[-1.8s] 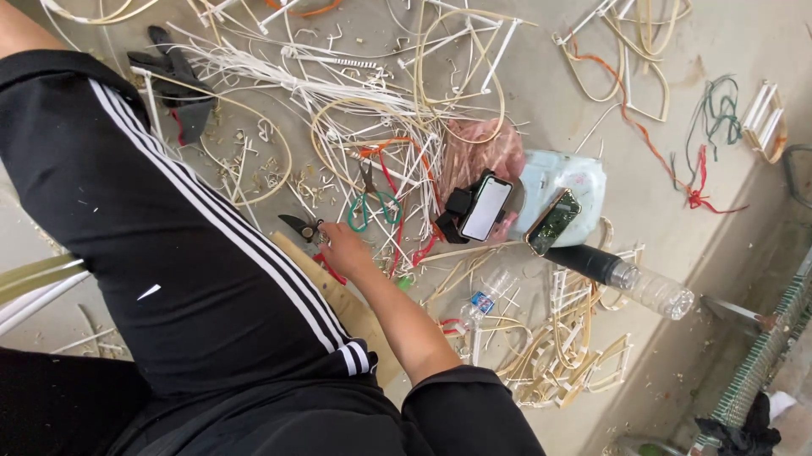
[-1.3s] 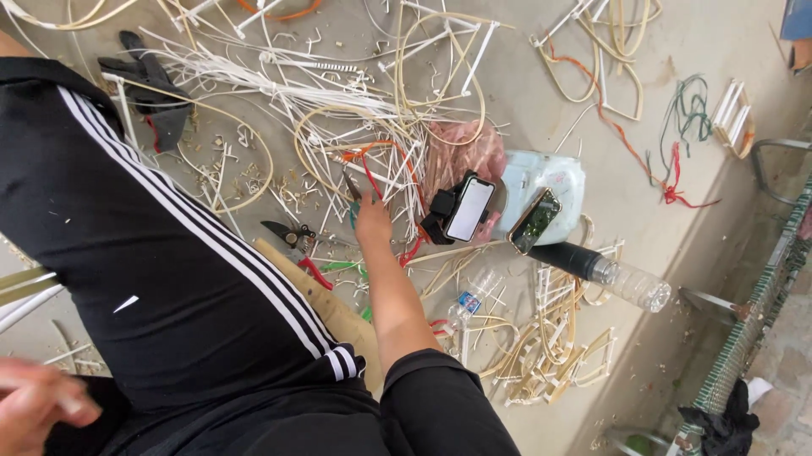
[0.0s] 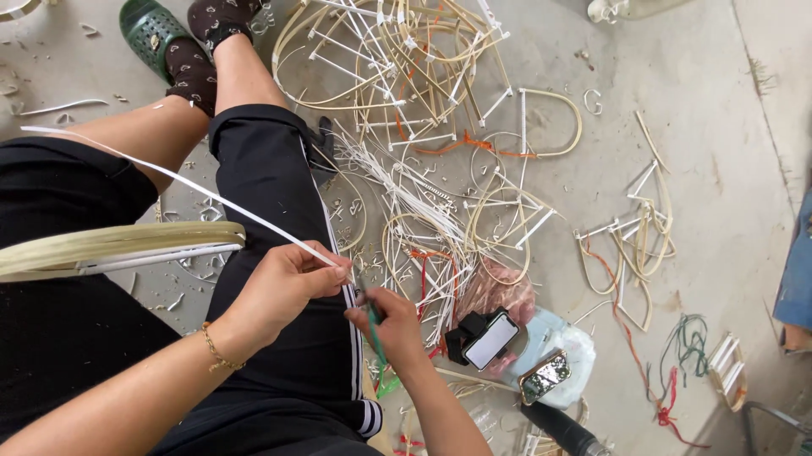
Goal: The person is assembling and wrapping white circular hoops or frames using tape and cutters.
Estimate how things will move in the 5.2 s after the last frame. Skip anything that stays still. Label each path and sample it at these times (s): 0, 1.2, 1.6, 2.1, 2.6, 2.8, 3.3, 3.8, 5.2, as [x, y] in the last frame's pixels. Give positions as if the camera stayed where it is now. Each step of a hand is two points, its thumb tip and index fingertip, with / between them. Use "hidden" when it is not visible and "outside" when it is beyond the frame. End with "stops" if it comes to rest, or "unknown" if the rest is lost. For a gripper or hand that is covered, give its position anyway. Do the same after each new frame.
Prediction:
green-handled scissors: [372, 317] [370, 335] stops
white binding strip: [197, 187] [290, 160] [266, 172] [139, 142] [122, 147] [124, 139] [175, 270] [160, 267] [134, 442]
bamboo hoop frame with white crossbars: [121, 247] [121, 247] [196, 255] [169, 271] [169, 275] [175, 272] [182, 280] [165, 281] [185, 287]
left hand: [340, 271]/[346, 271] outside [54, 238]/[78, 289] outside/[44, 295] [98, 334]/[89, 280] [105, 327]/[88, 270] [97, 336]/[90, 298] [85, 343]/[81, 296] [126, 343]/[132, 308]
right hand: [345, 320]/[363, 302] [478, 219]/[469, 227] [382, 214]/[381, 199] [165, 249]/[152, 238] [148, 248]/[141, 238] [155, 240]/[149, 231] [160, 355]/[166, 367] [121, 340]/[99, 374] [126, 429]/[125, 425]

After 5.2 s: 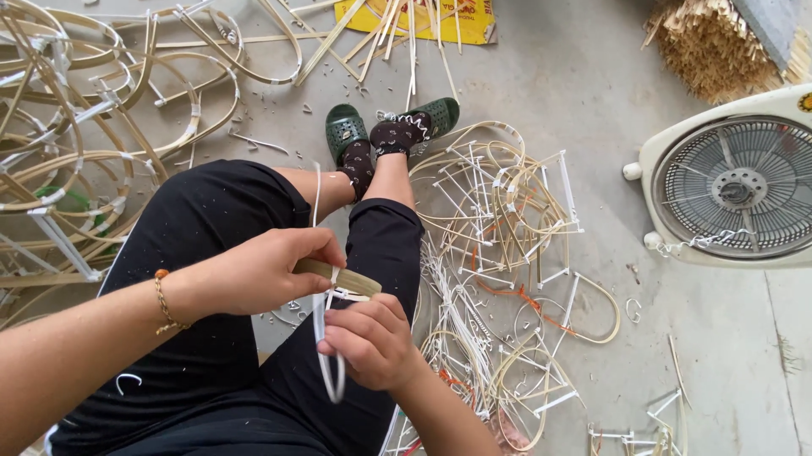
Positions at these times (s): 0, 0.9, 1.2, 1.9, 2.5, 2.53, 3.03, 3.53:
white binding strip: [324, 348] [398, 233] [405, 272] [405, 269] [385, 244] [390, 255] [355, 357] [397, 224]
bamboo hoop frame with white crossbars: [330, 279] [343, 286] stops
left hand: [328, 288]/[338, 269] [329, 297]/[344, 275] [331, 298]/[345, 276] [335, 316]/[348, 283] [335, 303]/[347, 279] [335, 302]/[346, 279] [332, 316]/[346, 289] [334, 304]/[353, 278]
right hand: [318, 339]/[330, 333] [425, 211]/[417, 240] [506, 221]/[486, 216] [358, 256]/[356, 263] [412, 263]/[409, 279] [394, 284]/[395, 293] [362, 266]/[365, 266] [409, 252]/[405, 268]

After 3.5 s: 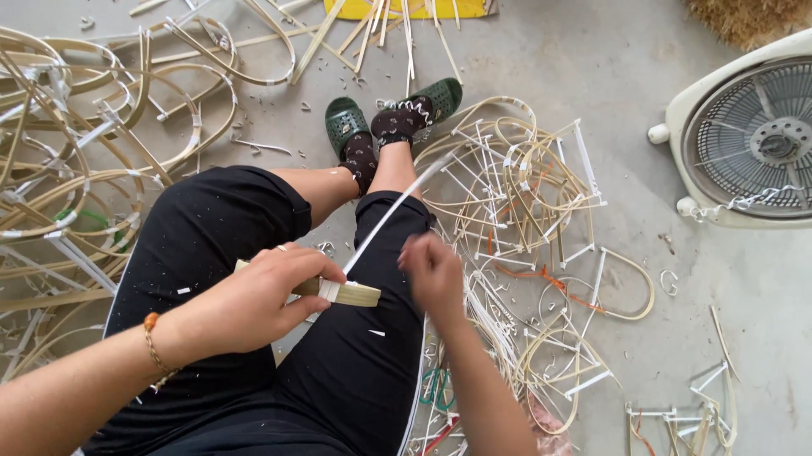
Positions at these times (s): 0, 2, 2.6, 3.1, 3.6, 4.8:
white binding strip: [387, 218] hidden hidden [393, 223] [406, 258] [115, 278]
bamboo hoop frame with white crossbars: [322, 289] hidden hidden [299, 254] [315, 288] [274, 290]
right hand: [410, 245]/[408, 261] outside [506, 438]/outside [514, 432]/outside [335, 325]/[319, 324] [268, 246]/[279, 250]

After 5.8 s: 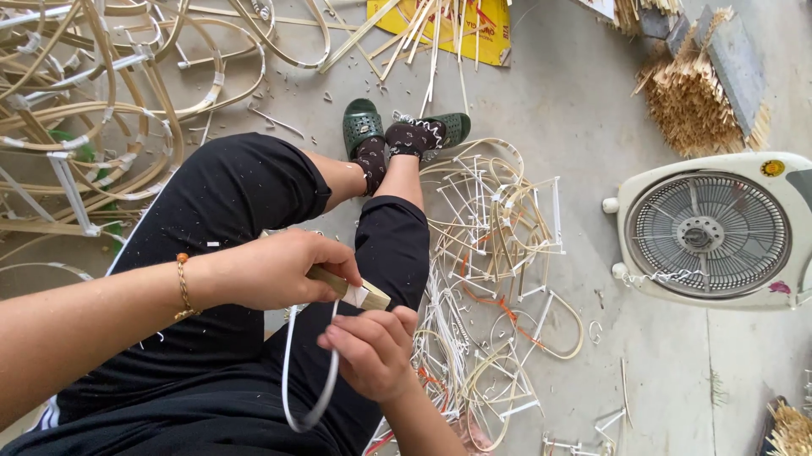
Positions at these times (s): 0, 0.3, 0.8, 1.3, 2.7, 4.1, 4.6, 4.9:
white binding strip: [308, 412] [363, 417] [399, 359] [323, 345] [419, 347] [382, 208] [331, 351] [346, 371]
bamboo hoop frame with white crossbars: [335, 282] [338, 285] [333, 288] [333, 281] [336, 272] [320, 260] [330, 258] [334, 262]
left hand: [329, 299]/[353, 287] [335, 304]/[355, 290] [346, 313]/[364, 285] [339, 304]/[350, 281] [364, 314]/[364, 273] [363, 279]/[354, 244] [363, 267]/[350, 240] [363, 278]/[357, 239]
right hand: [318, 335]/[330, 333] [378, 314]/[382, 317] [370, 276]/[363, 285] [363, 318]/[364, 317] [390, 275]/[386, 265] [368, 297]/[371, 292] [442, 348]/[455, 334] [332, 314]/[347, 312]

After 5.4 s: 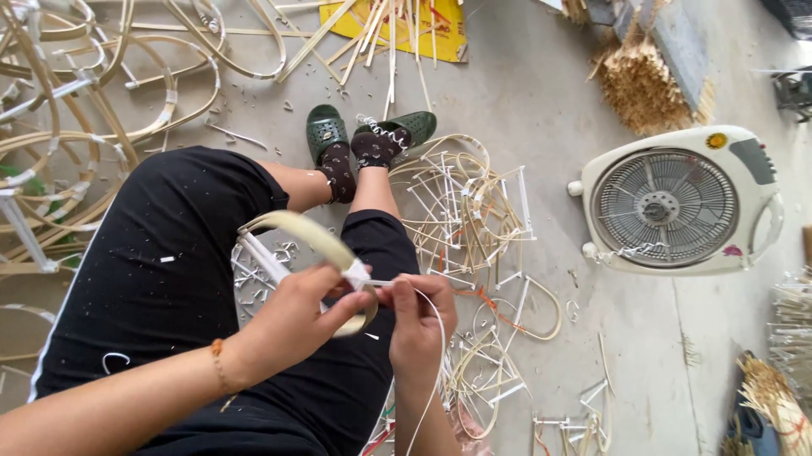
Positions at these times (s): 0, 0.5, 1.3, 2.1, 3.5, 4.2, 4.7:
white binding strip: [439, 336] [467, 374] [444, 205] [355, 249] [327, 258] [305, 253] [333, 238]
bamboo hoop frame with white crossbars: [311, 260] [338, 314] [346, 271] [318, 211] [376, 274] [347, 235] [360, 255]
left hand: [361, 310]/[344, 289] [342, 303]/[358, 281] [331, 183]/[349, 174] [284, 255]/[293, 250] [292, 259]/[299, 257] stops
right hand: [401, 285]/[402, 285] [408, 331]/[409, 324] [459, 271]/[457, 255] [432, 262]/[427, 261] [296, 265]/[291, 251] [351, 238]/[355, 238] [377, 241]/[373, 232]

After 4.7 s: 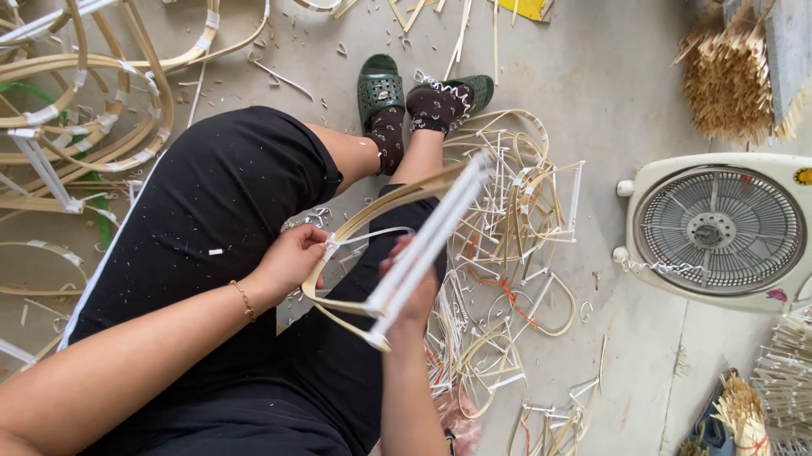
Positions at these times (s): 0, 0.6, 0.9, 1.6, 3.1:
white binding strip: [370, 234] [352, 248] [345, 219] [363, 221] [342, 231]
bamboo hoop frame with white crossbars: [393, 253] [402, 277] [390, 244] [409, 303] [359, 245]
right hand: [418, 248]/[415, 236] [347, 267]/[349, 259] [354, 269]/[362, 253] [389, 234]/[386, 213] [412, 262]/[416, 259]

